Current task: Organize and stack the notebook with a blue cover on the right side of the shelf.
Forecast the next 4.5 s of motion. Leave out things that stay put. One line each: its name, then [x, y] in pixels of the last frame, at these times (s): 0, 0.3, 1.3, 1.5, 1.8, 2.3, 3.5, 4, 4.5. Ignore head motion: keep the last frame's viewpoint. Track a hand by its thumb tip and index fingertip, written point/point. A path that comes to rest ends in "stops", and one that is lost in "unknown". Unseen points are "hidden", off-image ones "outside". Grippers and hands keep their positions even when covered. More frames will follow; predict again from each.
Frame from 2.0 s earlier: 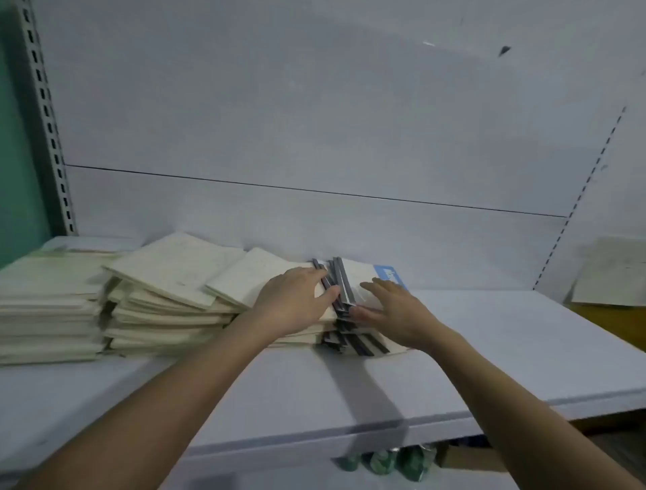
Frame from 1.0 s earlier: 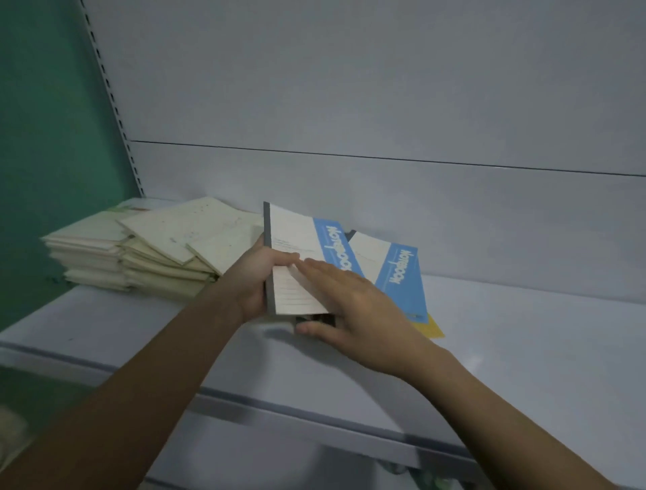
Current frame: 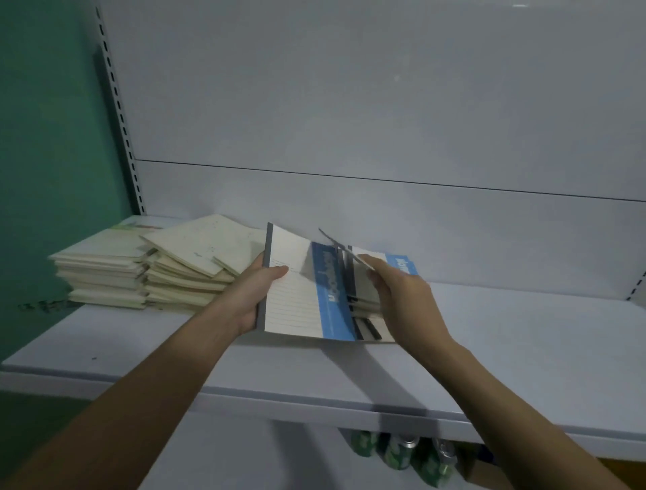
blue-and-white notebook: [306, 288] [268, 270] [270, 270] [284, 278] [347, 300] [617, 391] hidden hidden hidden
blue-and-white notebook: [348, 251] [309, 278] [286, 273] [304, 284] [361, 300] [619, 386] hidden hidden hidden
blue-and-white notebook: [389, 268] [389, 268] [322, 297] [348, 319] [428, 346] outside outside outside outside
left hand: [286, 266]/[291, 253] [288, 273]/[288, 257] [299, 272]/[300, 264] [323, 315]/[315, 285] [385, 333]/[378, 313] outside/[621, 406] [638, 328]/[629, 324] [631, 329]/[610, 314] outside/[628, 317]
right hand: [374, 271]/[357, 255] [306, 320]/[295, 299] [312, 342]/[306, 313] [371, 326]/[376, 295] [470, 355]/[470, 331] outside outside outside outside

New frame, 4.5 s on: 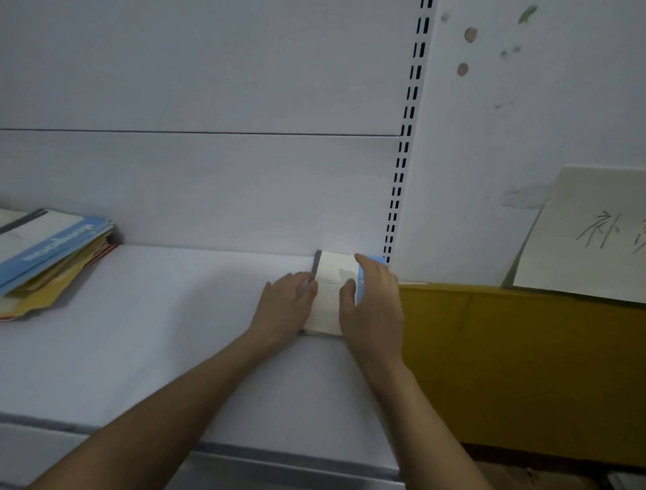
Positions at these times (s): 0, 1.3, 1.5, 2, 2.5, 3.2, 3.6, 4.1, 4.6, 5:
blue-and-white notebook: [341, 291] hidden hidden [358, 282] stops
blue-and-white notebook: [45, 242] [45, 242] [37, 252] outside outside outside outside outside outside hidden
blue-and-white notebook: hidden hidden hidden hidden hidden outside outside outside outside [38, 355]
left hand: [317, 279]/[318, 282] outside outside outside outside outside outside outside outside outside
right hand: [352, 280]/[359, 254] outside outside outside outside outside outside outside outside outside

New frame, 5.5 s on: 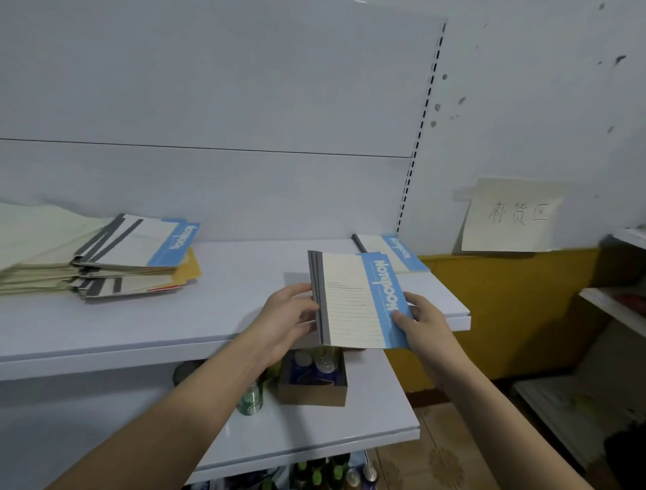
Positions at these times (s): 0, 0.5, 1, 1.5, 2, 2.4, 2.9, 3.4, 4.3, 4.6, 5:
blue-and-white notebook: [359, 300] [385, 252] [384, 255] [383, 253] stops
blue-and-white notebook: [149, 241] [149, 241] [149, 241] [149, 241] [149, 241] [149, 241] [149, 241] [155, 249] [52, 270] [59, 270] [9, 244]
blue-and-white notebook: hidden hidden hidden hidden hidden hidden hidden [104, 214] [128, 236] [96, 244] outside
left hand: [317, 308]/[318, 288] [363, 258]/[369, 244] [379, 252]/[371, 259] [371, 257]/[360, 256] [279, 272]/[260, 270] [103, 309]/[94, 305] [66, 249]/[72, 245] [56, 243]/[71, 250] outside outside outside
right hand: [391, 309]/[400, 292] [413, 254]/[409, 248] [407, 253]/[407, 248] [415, 249]/[414, 239] [312, 270]/[304, 257] [146, 308]/[154, 292] [110, 263]/[121, 244] [122, 253]/[120, 238] [75, 272]/[123, 239] [102, 251]/[98, 247] outside

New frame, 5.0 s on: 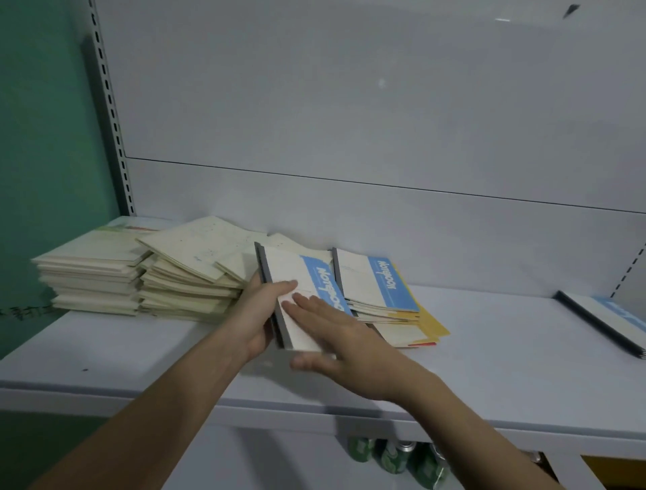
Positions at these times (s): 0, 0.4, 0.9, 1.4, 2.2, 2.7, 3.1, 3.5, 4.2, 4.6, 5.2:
blue-and-white notebook: [262, 273] [237, 260] [230, 268] [249, 288] [502, 353] [602, 372] [590, 322] hidden hidden hidden hidden
blue-and-white notebook: [308, 295] [296, 296] [288, 302] [254, 290] [557, 377] outside [630, 326] hidden hidden hidden hidden
blue-and-white notebook: [373, 281] [370, 277] [343, 248] [297, 325] [636, 439] outside outside [624, 325] [618, 323] [607, 317] [607, 317]
left hand: [298, 280]/[296, 267] [272, 281]/[268, 260] [261, 285]/[259, 270] [285, 317]/[276, 293] [595, 441]/[594, 401] outside/[644, 389] outside [629, 334]/[622, 333] [635, 334]/[601, 321] [638, 362]/[591, 348] [467, 420]/[423, 398]
right hand: [295, 354]/[284, 304] [344, 303]/[355, 281] [368, 270]/[355, 254] [287, 356]/[285, 331] outside outside outside outside outside outside/[641, 343] [522, 411]/[480, 375]

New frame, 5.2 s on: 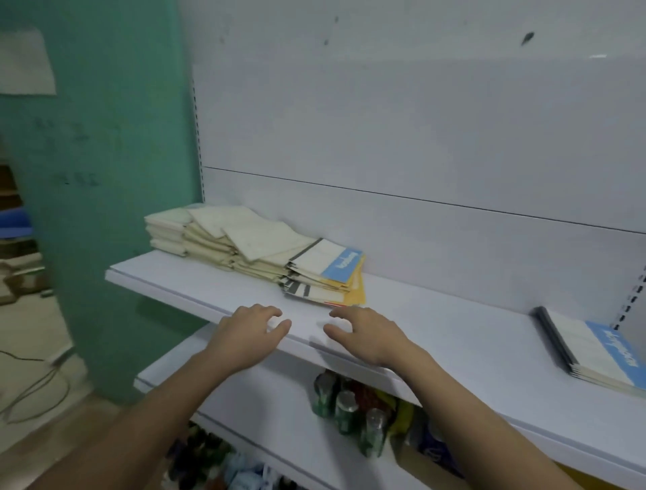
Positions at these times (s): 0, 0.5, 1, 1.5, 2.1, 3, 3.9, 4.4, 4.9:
blue-and-white notebook: [327, 262] [327, 262] [322, 262] [280, 251] [262, 251] [244, 235] [253, 244] [284, 264] hidden
blue-and-white notebook: hidden hidden hidden [297, 245] [297, 254] [242, 251] [228, 236] [265, 259] hidden
blue-and-white notebook: hidden hidden hidden hidden hidden [354, 271] [319, 282] [362, 310] [468, 383]
left hand: [288, 319]/[283, 311] [274, 267]/[274, 264] [276, 240]/[281, 240] [256, 238]/[268, 231] [228, 235]/[240, 228] [237, 247]/[245, 238] [241, 241]/[250, 246] [285, 279]/[282, 270] [418, 356]/[416, 337]
right hand: [325, 324]/[329, 309] [312, 272]/[317, 263] [296, 269]/[308, 267] [258, 273]/[258, 244] [291, 276]/[297, 266] [282, 253]/[300, 245] [220, 268]/[236, 258] [312, 304]/[339, 295] [475, 411]/[489, 397]

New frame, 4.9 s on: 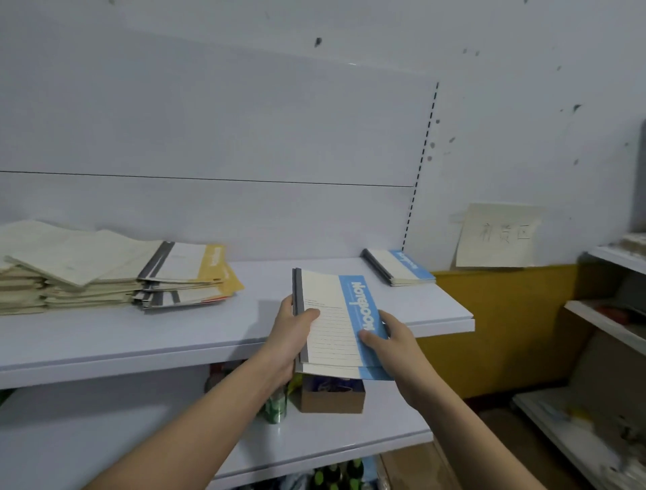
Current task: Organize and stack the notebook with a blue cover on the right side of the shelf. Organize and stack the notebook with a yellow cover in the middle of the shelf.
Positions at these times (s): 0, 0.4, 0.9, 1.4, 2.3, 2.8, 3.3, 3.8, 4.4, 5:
blue-and-white notebook: [339, 320] [370, 301] [392, 265] [387, 274] [388, 263] stops
yellow-and-white notebook: [187, 262] [187, 262] [187, 262] [187, 262] [187, 262] [187, 262] [187, 262] [190, 237] [119, 254] [133, 270]
yellow-and-white notebook: hidden hidden hidden hidden hidden hidden hidden [167, 256] [160, 253] [153, 230]
left hand: [315, 309]/[307, 296] [353, 287]/[346, 277] [382, 263]/[391, 253] [393, 265]/[379, 253] [290, 294]/[284, 304] [163, 295]/[162, 307] [145, 262]/[142, 260] [138, 229]/[144, 251] [77, 241]/[84, 227] [85, 252]/[93, 239]
right hand: [362, 328]/[367, 315] [404, 308]/[401, 295] [422, 262]/[421, 252] [416, 262]/[416, 269] [317, 297]/[302, 291] [207, 301]/[200, 297] [163, 274]/[176, 250] [185, 235]/[172, 228] [148, 258]/[167, 251] [169, 240]/[162, 246]

